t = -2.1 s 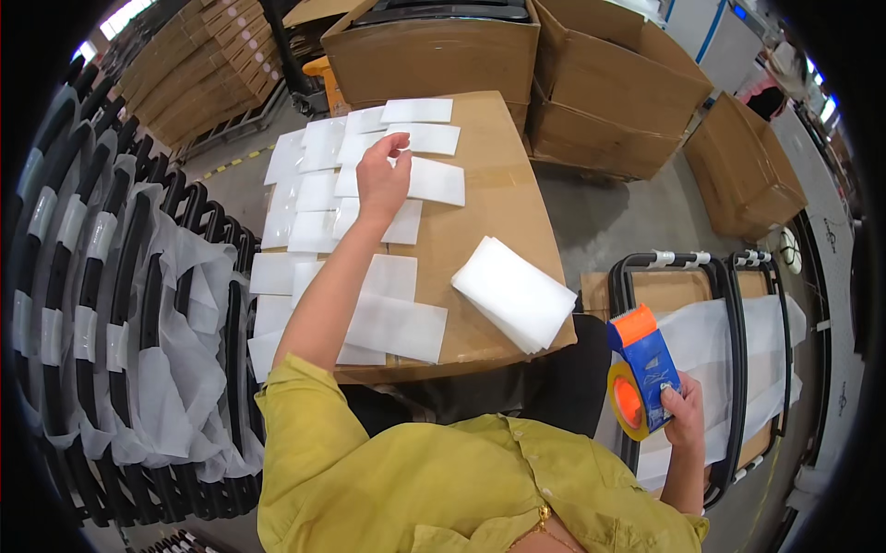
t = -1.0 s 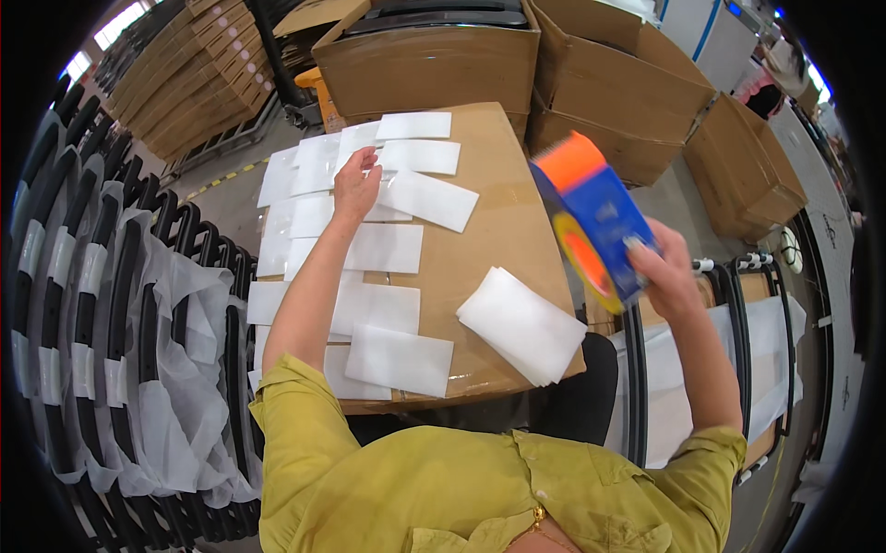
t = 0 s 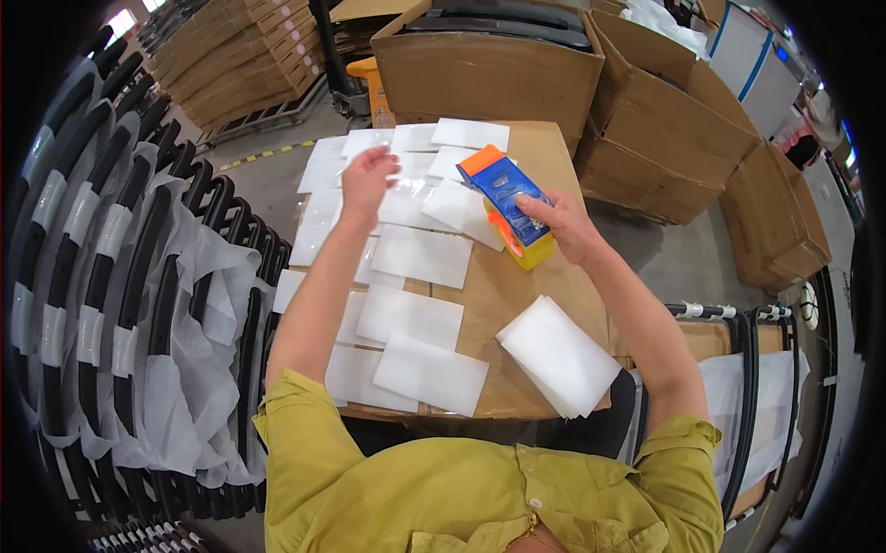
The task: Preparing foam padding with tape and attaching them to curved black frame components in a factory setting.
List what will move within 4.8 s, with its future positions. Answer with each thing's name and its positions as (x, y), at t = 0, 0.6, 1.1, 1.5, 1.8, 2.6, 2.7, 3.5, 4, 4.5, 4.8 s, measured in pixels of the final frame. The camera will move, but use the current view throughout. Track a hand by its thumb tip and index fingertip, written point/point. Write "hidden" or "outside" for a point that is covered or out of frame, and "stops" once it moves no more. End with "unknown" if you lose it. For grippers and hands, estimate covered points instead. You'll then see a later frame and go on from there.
blue and orange tape dispenser: (508, 203) (619, 250) (664, 388) (597, 497) (572, 504) (567, 504) (561, 502) (533, 499) (569, 491) (654, 454) (647, 460)
left hand: (391, 161)/(388, 150) (463, 259)/(480, 249) (566, 418)/(621, 405) (577, 516)/(611, 476) (557, 498)/(608, 481) (549, 512)/(597, 472) (543, 511)/(591, 472) (514, 508)/(541, 461) (566, 487)/(615, 470) (586, 378)/(593, 323) (622, 407)/(628, 363)
right hand: (519, 199)/(511, 208) (654, 273)/(625, 256) (690, 402)/(666, 384) (610, 495)/(613, 488) (589, 500)/(583, 488) (602, 481)/(606, 484) (596, 485)/(600, 486) (583, 392)/(587, 395) (583, 511)/(585, 487) (654, 496)/(648, 469) (643, 507)/(646, 477)

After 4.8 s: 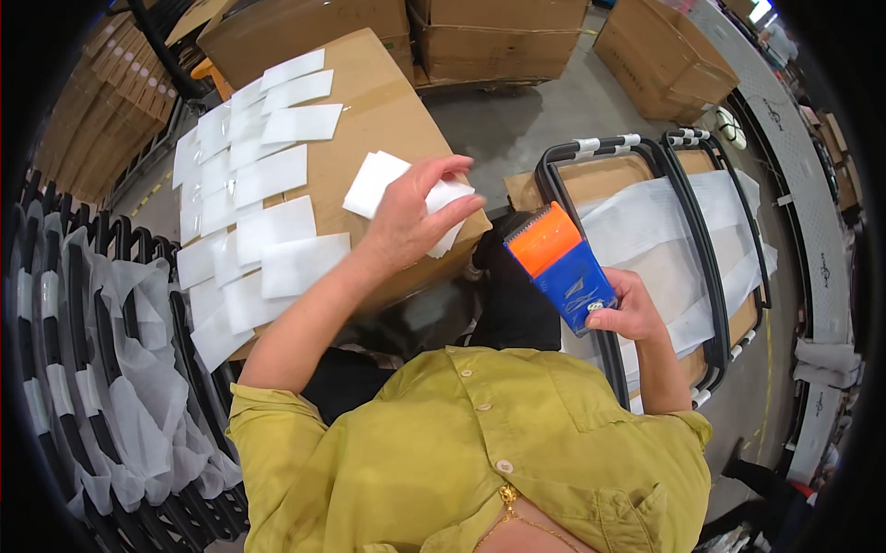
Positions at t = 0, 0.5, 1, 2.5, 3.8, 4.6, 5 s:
blue and orange tape dispenser: (563, 270) (534, 279) (532, 257) (545, 317) (552, 276) (547, 305) (542, 294)
white foam sheet: (381, 187) (381, 187) (381, 187) (479, 332) (315, 156) (307, 156) (307, 156)
left hand: (482, 209)/(472, 169) (477, 227)/(475, 232) (392, 171)/(381, 174) (486, 318)/(491, 300) (323, 171)/(295, 157) (480, 268)/(489, 271) (466, 244)/(471, 252)
right hand: (586, 323)/(575, 291) (571, 332)/(555, 292) (568, 286)/(561, 269) (566, 336)/(554, 322) (577, 287)/(562, 284) (583, 349)/(576, 318) (584, 340)/(575, 313)

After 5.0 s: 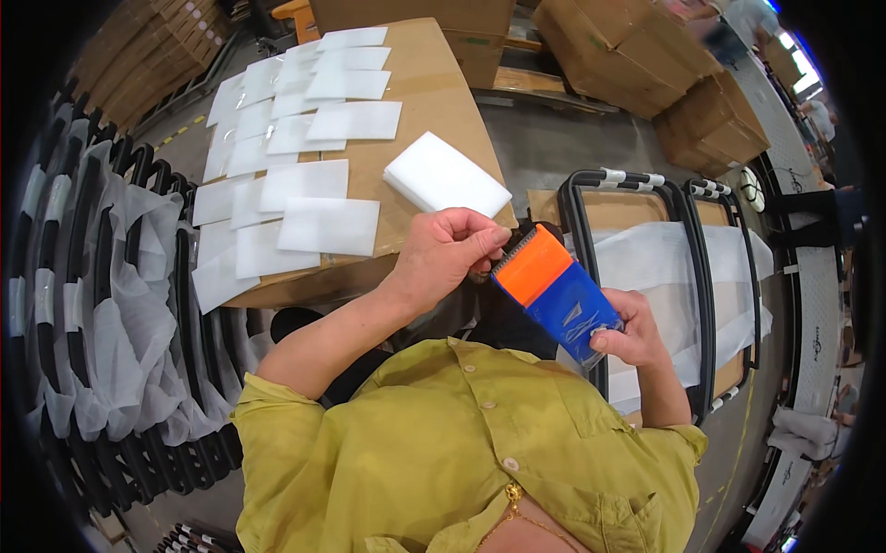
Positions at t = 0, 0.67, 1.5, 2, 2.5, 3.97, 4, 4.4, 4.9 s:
blue and orange tape dispenser: (558, 294) (538, 253) (553, 311) (576, 305) (590, 279) (578, 283) (580, 283) (564, 293) (549, 289)
white foam sheet: (446, 177) (448, 185) (408, 183) (621, 259) (394, 7) (389, 28) stops
left hand: (500, 230)/(502, 240) (409, 149)/(394, 143) (440, 205)/(450, 203) (527, 223)/(547, 202) (383, 22)/(379, 3) (549, 203)/(555, 226) (545, 201)/(553, 229) (527, 237)/(525, 240) (500, 233)/(496, 237)
right hand: (591, 344)/(585, 320) (561, 264)/(555, 270) (583, 343)/(572, 326) (588, 283)/(580, 286) (608, 283)/(593, 290) (602, 336)/(608, 303) (601, 339)/(608, 306) (594, 347)/(590, 316) (581, 336)/(575, 311)

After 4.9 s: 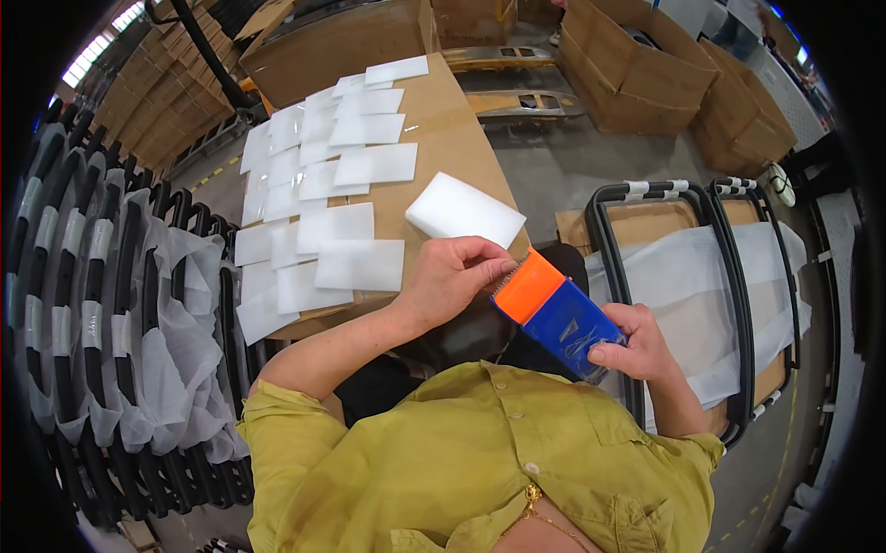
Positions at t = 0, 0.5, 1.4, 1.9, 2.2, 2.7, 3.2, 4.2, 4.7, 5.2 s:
blue and orange tape dispenser: (559, 314) (566, 276) (556, 322) (572, 343) (583, 289) (611, 285) (608, 288) (571, 327) (574, 311) (551, 281)
white foam sheet: (465, 212) (465, 212) (467, 266) (434, 220) (582, 480) (397, 78) (404, 100) (390, 94) stops
left hand: (507, 265)/(506, 268) (451, 192)/(446, 186) (492, 270)/(498, 268) (462, 241)/(475, 236) (565, 386)/(584, 380) (390, 94)/(376, 77) (398, 108)/(386, 103) (518, 268)/(524, 279) (443, 192)/(443, 201) (425, 220)/(412, 202)
right hand: (590, 357)/(587, 333) (588, 301)/(587, 297) (579, 338)/(578, 336) (599, 378)/(591, 352) (599, 295)/(590, 301) (630, 288)/(619, 293) (633, 295)/(624, 299) (599, 380)/(602, 342) (599, 346)/(595, 328) (567, 290)/(565, 295)

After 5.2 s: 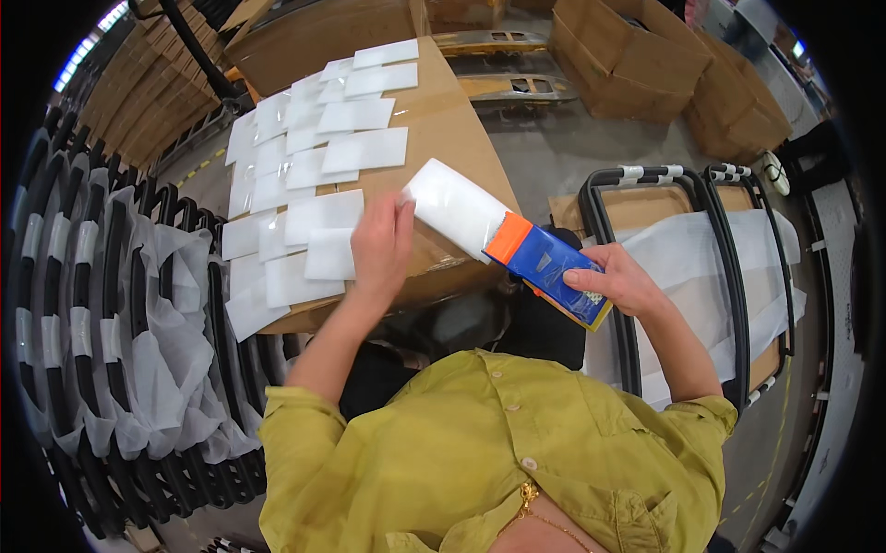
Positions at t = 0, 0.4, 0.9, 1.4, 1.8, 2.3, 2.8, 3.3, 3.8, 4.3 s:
blue and orange tape dispenser: (550, 268) (553, 322) (544, 265) (633, 257) (612, 267) (585, 285) (562, 306) (573, 322) (588, 302) (544, 264)
white foam sheet: (457, 207) (455, 245) (581, 335) (419, 96) (387, 112) (379, 110) stops
left hand: (418, 207)/(403, 189) (478, 262)/(486, 256) (538, 307)/(545, 279) (376, 118)/(385, 90) (379, 131)/(365, 114) (513, 187)/(515, 180) (496, 236)/(501, 258) (497, 239)/(517, 257) (447, 200)/(448, 209) (415, 181)/(395, 176)
right hand: (567, 278)/(564, 282) (575, 344)/(577, 340) (596, 323)/(586, 320) (654, 261)/(640, 261) (630, 272)/(618, 274) (610, 321)/(605, 306) (596, 360)/(596, 333) (608, 362)/(604, 335) (614, 336)/(607, 321) (563, 273)/(556, 273)

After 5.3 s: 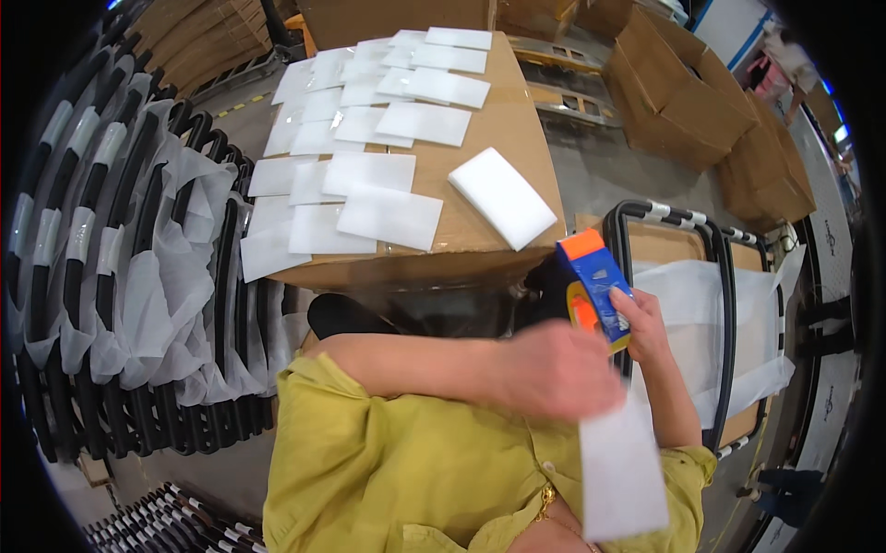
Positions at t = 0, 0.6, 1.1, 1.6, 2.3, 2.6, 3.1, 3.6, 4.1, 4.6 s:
blue and orange tape dispenser: (595, 289) (613, 297) (605, 299) (590, 324) (597, 297) (582, 278) (585, 323) (579, 282) (648, 297) (630, 295)
white foam sheet: (620, 463) (467, 110) (469, 121) stops
white foam sheet: (503, 198) (503, 198) (503, 198) (503, 198) (503, 198) (508, 198) (498, 214) (623, 334) (487, 143) (440, 129)
left hand: (588, 376)/(605, 372) (431, 128)/(440, 101) (461, 131)/(451, 112) (558, 259)/(562, 271) (501, 182)/(497, 167) (484, 180)/(472, 163) (527, 240)/(532, 241) (579, 286)/(589, 281) (427, 176)/(443, 137) (403, 156)/(403, 125)
right hand: (614, 297)/(601, 304) (631, 304)/(619, 305) (624, 314)/(613, 313) (615, 367)/(610, 346) (618, 324)/(610, 320) (600, 294)/(592, 294) (604, 350)/(597, 347) (614, 337)/(607, 334) (667, 304)/(653, 307) (651, 305)/(634, 303)

